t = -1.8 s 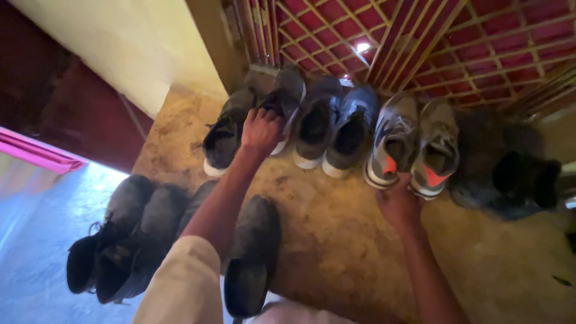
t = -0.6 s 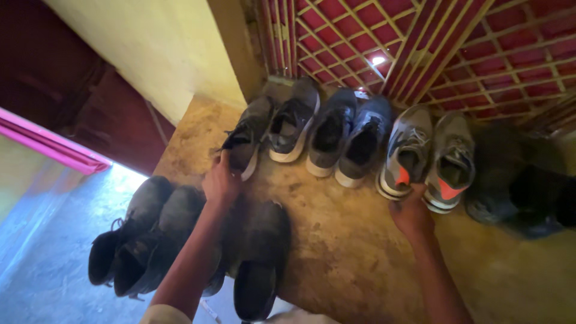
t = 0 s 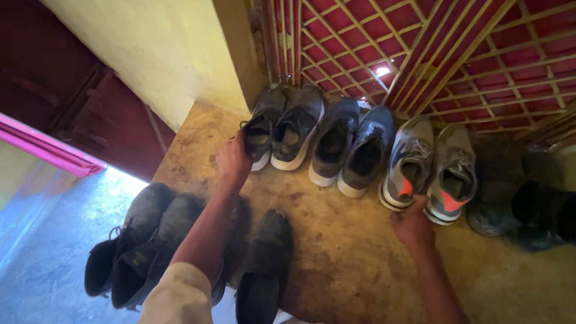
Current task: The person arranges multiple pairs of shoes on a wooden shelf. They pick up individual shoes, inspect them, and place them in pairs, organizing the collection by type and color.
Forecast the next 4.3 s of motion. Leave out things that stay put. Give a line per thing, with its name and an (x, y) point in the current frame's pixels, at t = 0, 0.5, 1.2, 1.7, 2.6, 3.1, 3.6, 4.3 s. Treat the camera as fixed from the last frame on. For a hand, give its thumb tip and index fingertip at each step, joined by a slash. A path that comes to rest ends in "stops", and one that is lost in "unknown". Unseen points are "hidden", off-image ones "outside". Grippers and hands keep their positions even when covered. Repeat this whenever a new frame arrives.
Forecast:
black slip-on shoe: (265, 268) (265, 268) (267, 274) (311, 262) outside outside stops
black slip-on shoe: (230, 238) (230, 238) (230, 238) (230, 238) (230, 238) (230, 238) (230, 238) (186, 277)
left hand: (250, 150)/(243, 135) (247, 176)/(229, 153) (247, 280)/(241, 269) (294, 280)/(294, 263) (492, 323)/(483, 309) (490, 318)/(491, 306) (369, 293)/(366, 285) (187, 277)/(187, 253)
right hand: (394, 211)/(417, 197) (389, 207)/(410, 187) (369, 243)/(390, 222) (314, 299)/(333, 275) outside outside (425, 304)/(424, 289) (226, 303)/(232, 297)

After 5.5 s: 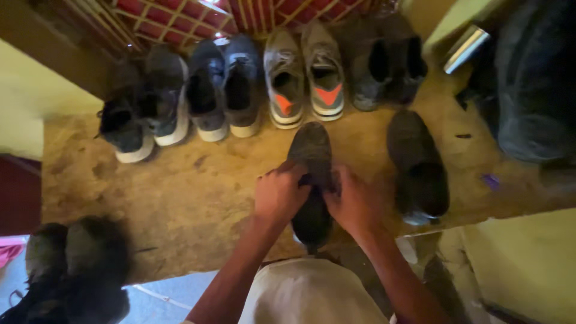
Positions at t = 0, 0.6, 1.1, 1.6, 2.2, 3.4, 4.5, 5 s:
black slip-on shoe: (311, 184) (376, 172) (383, 162) stops
black lace-up ankle boot: (95, 268) (95, 268) (95, 268) (95, 268) (106, 281) (297, 177) (340, 170) (341, 167)
left hand: (306, 184)/(304, 173) (361, 144)/(354, 143) (249, 155)/(243, 159) (123, 235)/(114, 235) outside/(61, 309) (282, 175)/(287, 165) (341, 156)/(341, 147) (329, 159)/(321, 141)
right hand: (325, 192)/(335, 172) (391, 156)/(394, 139) (281, 162)/(283, 149) (171, 218)/(171, 211) (139, 250)/(142, 244) (304, 193)/(312, 169) (361, 163)/(367, 149) (347, 152)/(352, 142)

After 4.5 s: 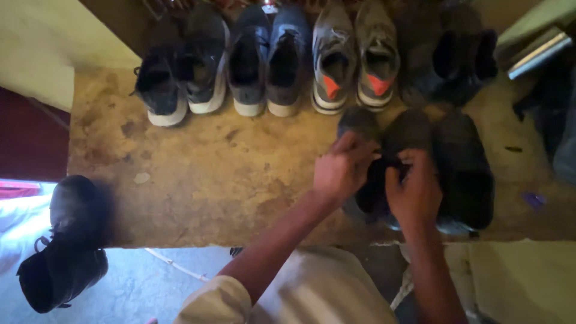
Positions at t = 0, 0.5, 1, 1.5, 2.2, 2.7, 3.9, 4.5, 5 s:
black lace-up ankle boot: (68, 245) (68, 245) (68, 245) (81, 244) (120, 208) (143, 198) (140, 205) (151, 207) (234, 176)
left hand: (375, 156)/(377, 147) (362, 157)/(357, 138) (101, 216)/(98, 195) (61, 270)/(44, 254) (86, 223)/(83, 216) (131, 224)/(133, 215) (139, 216)/(133, 200) (152, 192)/(157, 179) (229, 176)/(234, 161)
right hand: (391, 166)/(402, 153) (382, 153)/(390, 143) (282, 159)/(281, 151) (224, 179)/(222, 172) (149, 210)/(151, 201) (159, 234)/(148, 206) (150, 224)/(149, 215) (158, 265)/(172, 234) (240, 237)/(259, 222)

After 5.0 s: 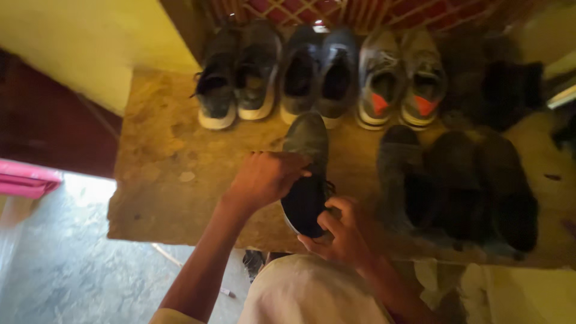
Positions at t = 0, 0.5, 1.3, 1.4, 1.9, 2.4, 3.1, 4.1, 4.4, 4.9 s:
black lace-up sneaker with white sole: (217, 81) (217, 81) (217, 81) (217, 81) (217, 81) (217, 81) (222, 75) (199, 129) (194, 158) (213, 182)
black lace-up sneaker with white sole: (257, 71) (257, 71) (257, 71) (257, 71) (257, 71) (257, 71) (257, 71) (239, 115) (236, 159) (254, 184)
black lace-up ankle boot: (306, 176) (357, 180) (365, 168) (367, 165) (367, 162) (365, 159) (367, 169) stops
left hand: (304, 175)/(308, 161) (366, 170)/(368, 158) (367, 171)/(368, 155) (369, 168)/(369, 154) (370, 159)/(368, 145) (375, 162)/(365, 140) (218, 109)/(197, 82) (186, 167)/(173, 157) (187, 199)/(171, 188) (210, 230)/(194, 218)
right hand: (304, 237)/(324, 223) (361, 224)/(382, 232) (387, 184)/(401, 190) (392, 172)/(405, 172) (393, 154)/(401, 146) (386, 154)/(392, 147) (260, 131)/(268, 102) (234, 159)/(238, 139) (234, 205)/(238, 185) (253, 238)/(254, 218)

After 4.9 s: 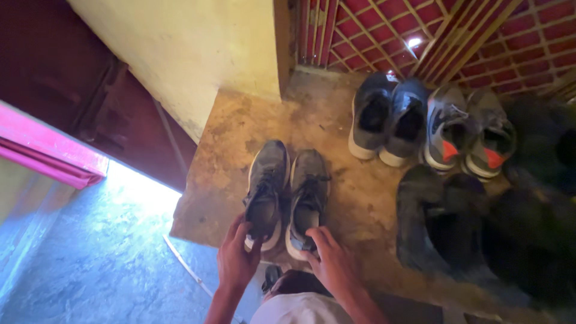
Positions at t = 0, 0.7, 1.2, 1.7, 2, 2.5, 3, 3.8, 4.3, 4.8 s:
navy sneaker with white sole: (371, 116) (371, 116) (371, 116) (367, 112) (349, 105) (310, 92) (294, 96) stops
navy sneaker with white sole: (404, 122) (404, 122) (404, 122) (401, 115) (397, 116) (399, 115) (398, 118) (393, 122) (347, 111) (325, 100)
left hand: (262, 238)/(251, 223) (275, 209)/(262, 182) (345, 157)/(345, 128) (365, 149)/(361, 129) (349, 136)/(342, 124) (306, 125)/(299, 114) (292, 129)/(283, 118) stops
right hand: (303, 256)/(308, 236) (333, 229)/(341, 207) (368, 165)/(379, 145) (371, 152)/(384, 132) (373, 158)/(382, 133) (371, 159)/(381, 137) (385, 151)/(399, 128) (382, 147)/(388, 132) (341, 136)/(347, 122) (317, 133)/(317, 118)

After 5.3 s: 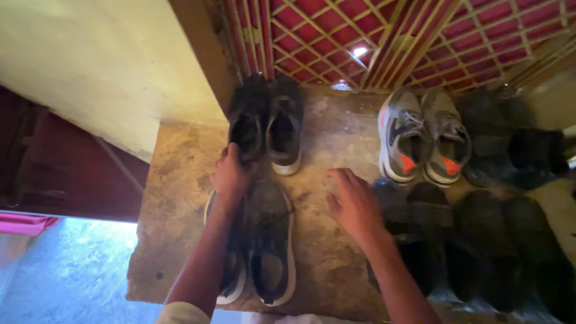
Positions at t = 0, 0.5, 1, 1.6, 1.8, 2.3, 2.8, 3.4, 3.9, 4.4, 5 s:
grey sneaker with orange heel: (400, 136) (400, 136) (411, 140) (405, 131) (406, 134) (400, 127) (330, 133) (329, 133) (334, 137) stops
grey sneaker with orange heel: (446, 137) (442, 140) (442, 138) (435, 130) (436, 130) (431, 123) (428, 128) (385, 130) (367, 128) (366, 130) (358, 127)
left hand: (255, 164)/(238, 153) (257, 164)/(228, 138) (400, 180)/(397, 146) (410, 168)/(404, 159) (402, 162)/(398, 156) (394, 160)/(389, 153) (329, 163)/(324, 154) (330, 163)/(322, 153) (359, 187)/(338, 170) (400, 210)/(374, 199) (393, 206)/(368, 198)
right hand: (329, 195)/(328, 173) (445, 182)/(456, 163) (446, 179)/(459, 160) (441, 175)/(453, 154) (441, 173)/(453, 152) (436, 166)/(450, 146) (441, 168)/(454, 155) (392, 157)/(409, 143) (365, 161)/(379, 146) (368, 163)/(379, 145) (362, 166)/(369, 151)

